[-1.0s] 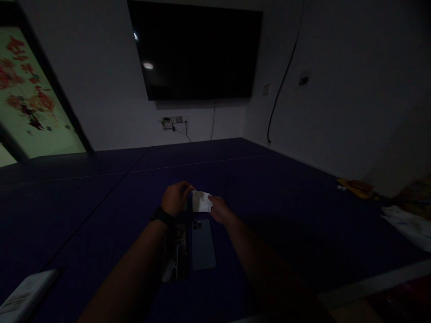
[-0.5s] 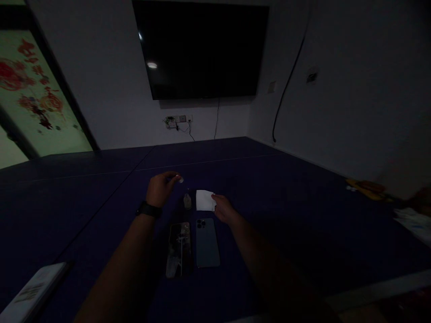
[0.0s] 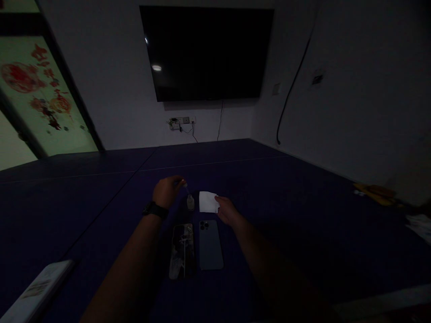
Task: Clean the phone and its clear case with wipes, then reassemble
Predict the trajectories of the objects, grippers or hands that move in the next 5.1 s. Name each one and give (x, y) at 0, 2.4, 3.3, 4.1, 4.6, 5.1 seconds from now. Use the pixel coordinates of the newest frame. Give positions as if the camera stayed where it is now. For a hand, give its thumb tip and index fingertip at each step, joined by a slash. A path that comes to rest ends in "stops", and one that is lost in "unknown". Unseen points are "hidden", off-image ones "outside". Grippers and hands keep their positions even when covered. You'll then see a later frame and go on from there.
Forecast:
white wipe: (209, 202) (202, 199) (186, 214) (186, 222) (178, 228) (183, 222)
clear phone case: (182, 250) (198, 239) (194, 234) (193, 235) (186, 230) (189, 229)
left hand: (184, 181)/(185, 182) (190, 215)/(207, 219) (182, 213)/(196, 207) (183, 214)/(197, 208) (176, 213)/(187, 206) (179, 213)/(192, 206)
right hand: (212, 193)/(209, 192) (203, 205)/(200, 199) (196, 223)/(181, 213) (191, 234)/(177, 228) (184, 241)/(170, 235) (191, 233)/(178, 225)

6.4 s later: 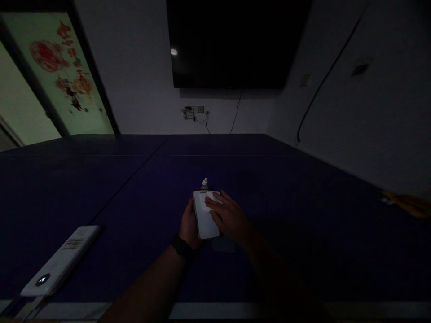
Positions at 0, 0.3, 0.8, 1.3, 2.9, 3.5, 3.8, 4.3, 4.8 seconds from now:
white wipe: (209, 200) (209, 201) (208, 203) (210, 207) (192, 210) (194, 214) (212, 200) (209, 203) (202, 211)
right hand: (210, 213)/(200, 205) (211, 211)/(201, 203) (209, 220)/(199, 212) (206, 222)/(202, 217) (202, 221)/(191, 218) (204, 224)/(194, 224) (221, 203)/(212, 199) (208, 216)/(200, 214) (208, 219)/(199, 218)

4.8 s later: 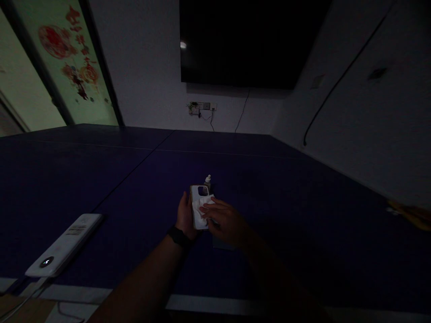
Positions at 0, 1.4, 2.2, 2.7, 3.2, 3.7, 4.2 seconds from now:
right hand: (210, 216)/(201, 214) (218, 202)/(210, 202) (205, 220)/(200, 214) (205, 221)/(200, 211) (207, 228)/(201, 220) (216, 223)/(204, 213) (201, 228)/(193, 226)

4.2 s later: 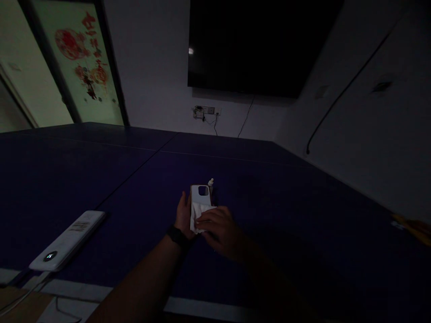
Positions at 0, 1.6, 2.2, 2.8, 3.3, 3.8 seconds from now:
white wipe: (200, 216) (202, 213) (228, 205) (216, 219) (216, 220) (211, 238)
clear phone case: (201, 208) (198, 206) (213, 215) (212, 216) (211, 216) (207, 207)
left hand: (187, 191)/(205, 190) (189, 191)/(204, 191) (202, 195)/(222, 198) (206, 197)/(217, 193) (204, 196)/(216, 193) (197, 192)/(206, 185)
right hand: (202, 231)/(194, 229) (207, 224)/(204, 226) (231, 196)/(224, 201) (213, 205)/(210, 214) (212, 208)/(210, 217) (203, 222)/(208, 233)

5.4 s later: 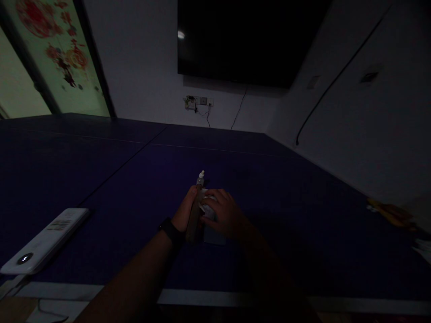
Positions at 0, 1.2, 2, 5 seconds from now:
white wipe: (207, 209) (200, 211) (200, 202) (204, 210)
clear phone case: (195, 214) (193, 212) (187, 195) (191, 220)
left hand: (197, 188)/(204, 192) (195, 187)/(201, 189) (173, 178)/(182, 169) (200, 189)/(204, 198)
right hand: (198, 218)/(199, 206) (197, 226)/(193, 228) (197, 212)/(193, 213) (202, 212)/(198, 214)

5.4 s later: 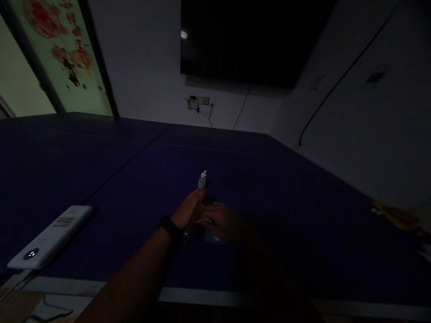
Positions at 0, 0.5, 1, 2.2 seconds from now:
white wipe: (210, 226) (210, 229) (210, 242) (206, 208)
clear phone case: (194, 220) (194, 216) (193, 209) (205, 215)
left hand: (204, 191)/(207, 198) (201, 186)/(203, 196) (195, 183)/(199, 188) (196, 188)/(207, 181)
right hand: (200, 220)/(198, 223) (198, 222)/(195, 224) (193, 233)/(193, 237) (205, 197)/(201, 194)

